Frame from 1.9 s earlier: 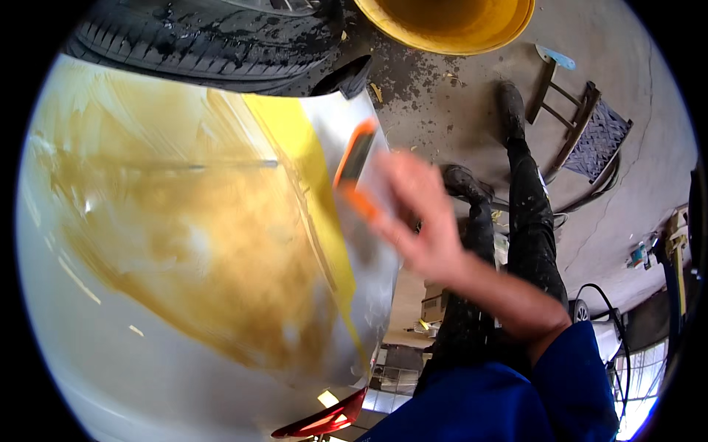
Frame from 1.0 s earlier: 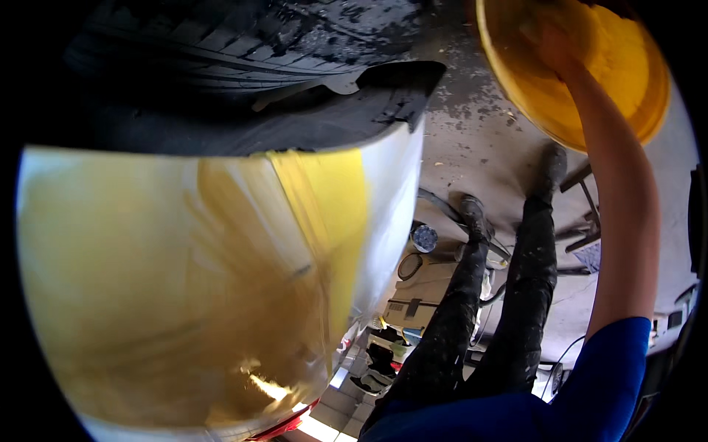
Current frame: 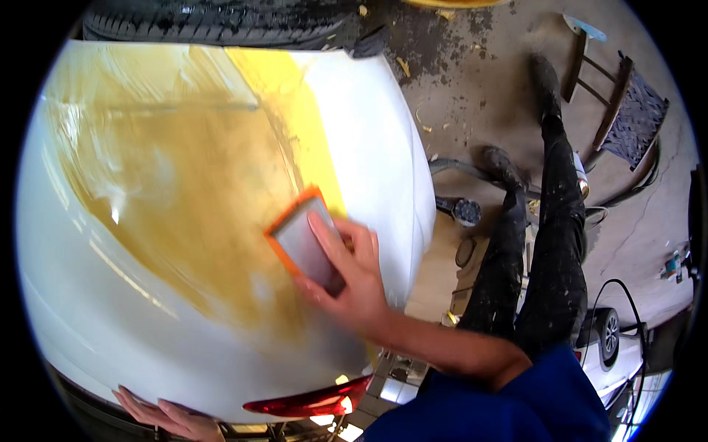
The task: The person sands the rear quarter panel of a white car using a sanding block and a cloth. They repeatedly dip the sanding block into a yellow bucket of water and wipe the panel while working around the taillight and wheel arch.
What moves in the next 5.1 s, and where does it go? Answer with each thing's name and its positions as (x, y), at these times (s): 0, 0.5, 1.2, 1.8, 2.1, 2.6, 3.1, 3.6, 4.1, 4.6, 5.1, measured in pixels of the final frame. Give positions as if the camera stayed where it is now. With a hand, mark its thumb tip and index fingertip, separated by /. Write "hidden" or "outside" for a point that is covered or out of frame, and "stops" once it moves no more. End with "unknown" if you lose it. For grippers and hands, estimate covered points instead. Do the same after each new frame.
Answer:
orange and grey sanding block: (310, 243) (285, 184) (216, 145) (64, 130) (186, 294) (127, 82) (143, 128) (236, 306) (267, 302) (198, 180) (244, 156)
right hand: (296, 270)/(307, 207) (275, 221)/(292, 144) (231, 197)/(199, 114) (73, 169)/(54, 103) (223, 318)/(156, 296) (145, 123)/(111, 57) (168, 176)/(126, 124) (261, 338)/(210, 315) (271, 306)/(228, 282) (237, 247)/(179, 194) (254, 198)/(240, 129)

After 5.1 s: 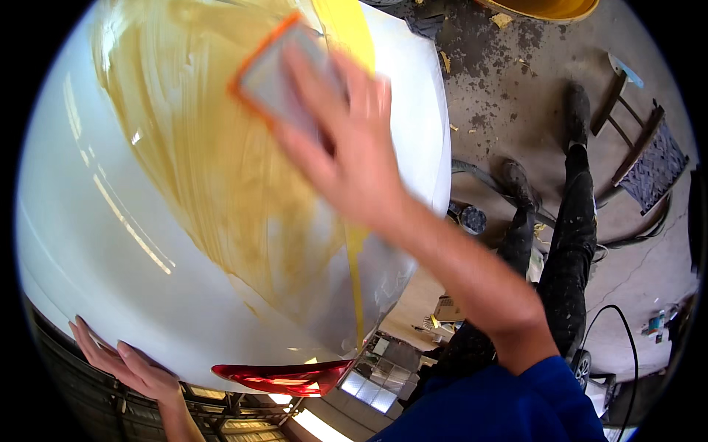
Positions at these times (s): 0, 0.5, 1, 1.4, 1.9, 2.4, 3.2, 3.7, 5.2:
orange and grey sanding block: (290, 86) (323, 104) (179, 113) (179, 221) (264, 295) outside hidden hidden hidden
left hand: (117, 347)/(79, 320) (117, 345)/(79, 317) (120, 337)/(86, 308) (126, 335)/(91, 308) (128, 326)/(90, 304) (132, 321)/(92, 302) unknown
right hand: (287, 136)/(295, 57) (312, 168)/(327, 95) (203, 178)/(171, 102) (208, 266)/(153, 212) (282, 323)/(252, 276) (231, 25)/outside unknown

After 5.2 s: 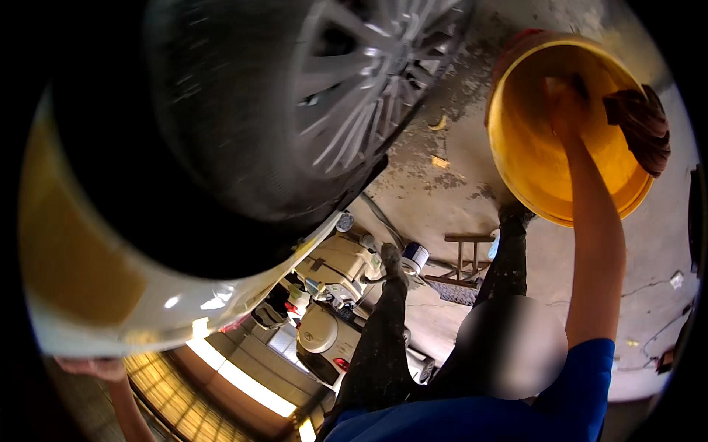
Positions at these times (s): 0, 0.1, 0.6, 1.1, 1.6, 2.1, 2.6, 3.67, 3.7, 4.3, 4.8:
orange and grey sanding block: (566, 97) (545, 98) (562, 152) (80, 148) (84, 241) (107, 240) hidden (40, 197) hidden (103, 169) (147, 310)
right hand: (546, 99)/(558, 82) (535, 105)/(543, 86) (553, 156)/(580, 125) unknown

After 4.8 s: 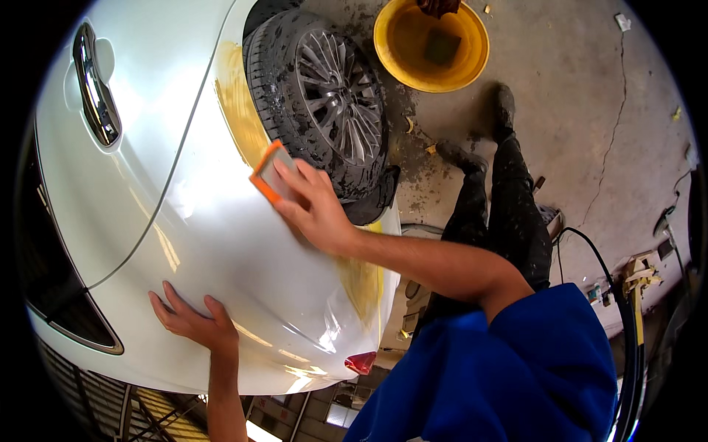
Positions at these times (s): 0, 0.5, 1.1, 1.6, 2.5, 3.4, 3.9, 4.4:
orange and grey sanding block: (279, 182) (253, 107) (295, 179) (259, 165) (239, 99) (443, 53) (457, 50) (306, 128)
left hand: (203, 294)/(164, 282) (203, 293)/(162, 281) (204, 293)/(163, 282) (203, 295)/(163, 283) (203, 295)/(162, 282) (209, 323)/(172, 314) (200, 348)/(164, 345) (206, 303)/(175, 291)
right hand: (280, 199)/(282, 168) (250, 111)/(254, 81) (288, 183)/(288, 144) (257, 181)/(255, 149) (239, 115)/(244, 85) (430, 48)/(443, 37) (443, 45)/(441, 29) (303, 136)/(302, 101)

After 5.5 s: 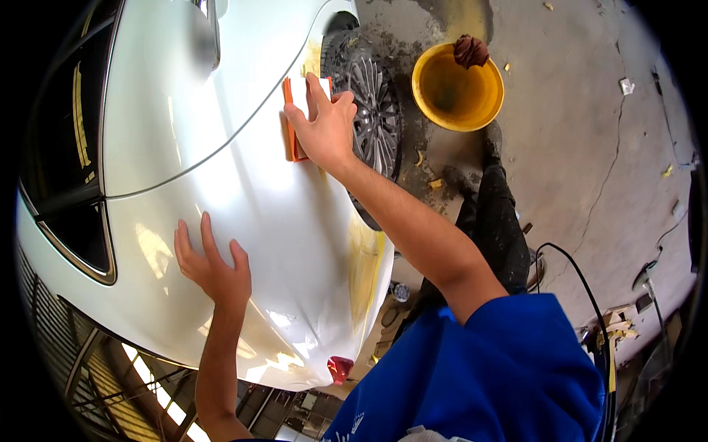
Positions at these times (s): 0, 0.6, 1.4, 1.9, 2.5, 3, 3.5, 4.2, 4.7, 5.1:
orange and grey sanding block: (306, 116) (310, 108) (320, 79) (310, 136) (320, 78) (320, 78) (320, 126) (323, 170) (318, 155) (325, 166)
right hand: (285, 112)/(315, 79) (296, 102)/(321, 76) (306, 74)/(333, 53) (295, 134)/(311, 98) (307, 75)/(324, 53) (309, 69)/(329, 49) (307, 132)/(323, 97) (315, 178)/(320, 141) (313, 164)/(318, 128) (322, 171)/(327, 138)

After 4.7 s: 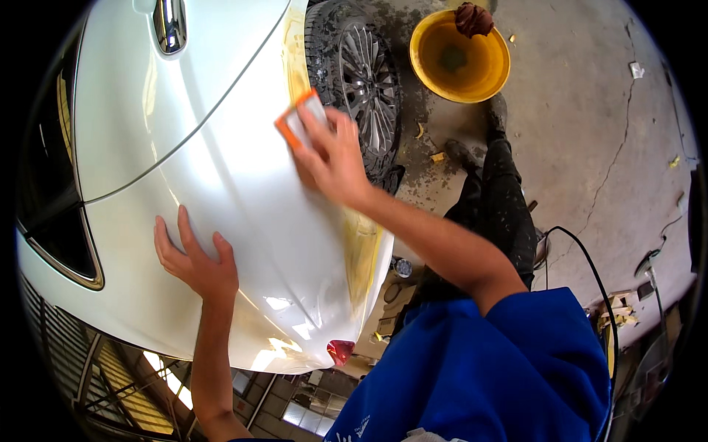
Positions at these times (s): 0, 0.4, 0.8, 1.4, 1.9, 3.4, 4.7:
orange and grey sanding block: (305, 130) (314, 142) (317, 125) (325, 158) (295, 137) (548, 141) (561, 173)
left hand: (209, 235)/(181, 208) (210, 231)/(181, 205) (212, 230)/(182, 203) (211, 229)/(181, 201) (209, 233)/(180, 205) (301, 115)/(306, 63) (315, 171)/(318, 128)
right hand: (300, 140)/(305, 101) (310, 147)/(315, 111) (314, 140)/(319, 106) (319, 185)/(320, 153) (287, 152)/(291, 114) (552, 131)/(553, 126) (561, 161)/(563, 157)

